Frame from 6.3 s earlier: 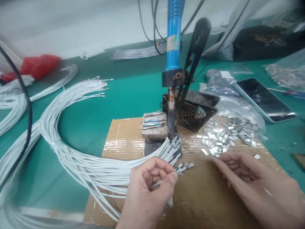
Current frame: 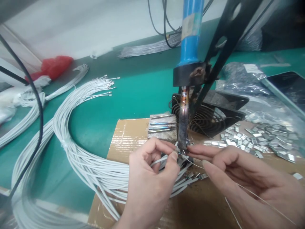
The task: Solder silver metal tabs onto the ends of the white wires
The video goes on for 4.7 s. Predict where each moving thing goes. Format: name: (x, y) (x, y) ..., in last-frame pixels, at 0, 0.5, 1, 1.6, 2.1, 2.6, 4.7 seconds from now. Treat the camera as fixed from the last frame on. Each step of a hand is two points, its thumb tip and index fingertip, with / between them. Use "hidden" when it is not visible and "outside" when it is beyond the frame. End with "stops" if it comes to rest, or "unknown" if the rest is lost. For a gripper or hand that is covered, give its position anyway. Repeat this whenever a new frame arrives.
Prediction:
white cable: (161, 160) (161, 160) (161, 160) (161, 160) (161, 161) (161, 161) (177, 220)
silver metal connector tab: (185, 154) (185, 154) (185, 154) (185, 154) (185, 154) (185, 154) (204, 228)
left hand: (178, 155)/(177, 160) (175, 156)/(176, 161) (177, 155)/(176, 160) (178, 156)/(177, 161) (177, 156)/(177, 161) (180, 157)/(177, 161) (152, 192)/(163, 192)

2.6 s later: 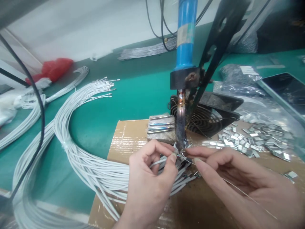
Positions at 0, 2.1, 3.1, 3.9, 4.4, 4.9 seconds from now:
white cable: (160, 161) (177, 219) (177, 219) (177, 219) hidden hidden
white cable: hidden (166, 187) (197, 221) (179, 198) (178, 200) (184, 205)
thin solder wire: (194, 164) hidden hidden (255, 221) (243, 224) outside
silver metal connector tab: (183, 154) (201, 226) (201, 226) (201, 226) (201, 226) hidden
left hand: (178, 157)/(176, 161) (152, 192)/(162, 192) (197, 220)/outside (192, 191)/(184, 201) (196, 195)/(186, 208) (204, 206)/(187, 211)

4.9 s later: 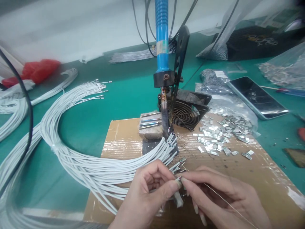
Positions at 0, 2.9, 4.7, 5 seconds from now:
white cable: (170, 183) (158, 183) (158, 180) (157, 179)
thin solder wire: (217, 193) (220, 194) hidden (237, 184)
left hand: (184, 179)/(172, 188) (181, 165)/(174, 175) (183, 172)/(174, 178) (181, 170)/(173, 176)
right hand: (178, 182)/(174, 181) (188, 172)/(181, 176) unknown

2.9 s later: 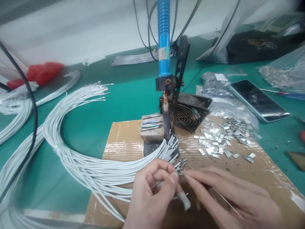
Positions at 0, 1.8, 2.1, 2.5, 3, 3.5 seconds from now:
white cable: (160, 185) (160, 182) (159, 181) (159, 179) (162, 178) (163, 177)
thin solder wire: (222, 197) hidden (239, 187) (240, 172) (218, 182) (218, 182)
silver metal connector tab: hidden hidden hidden (207, 160) (184, 173) (183, 173)
left hand: (183, 167)/(176, 178) (185, 174)/(176, 180) (183, 172)/(175, 178) (182, 172)/(175, 180) (180, 176)/(177, 183) (181, 173)/(176, 181)

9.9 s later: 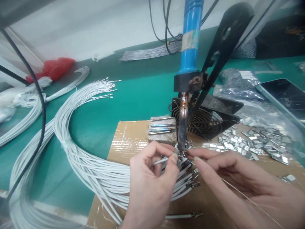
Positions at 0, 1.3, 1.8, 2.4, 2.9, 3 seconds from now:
right hand: (196, 161)/(205, 177) (196, 162)/(203, 176) (195, 161)/(200, 172) (195, 163)/(199, 172) (193, 164)/(196, 169) (194, 165)/(197, 169)

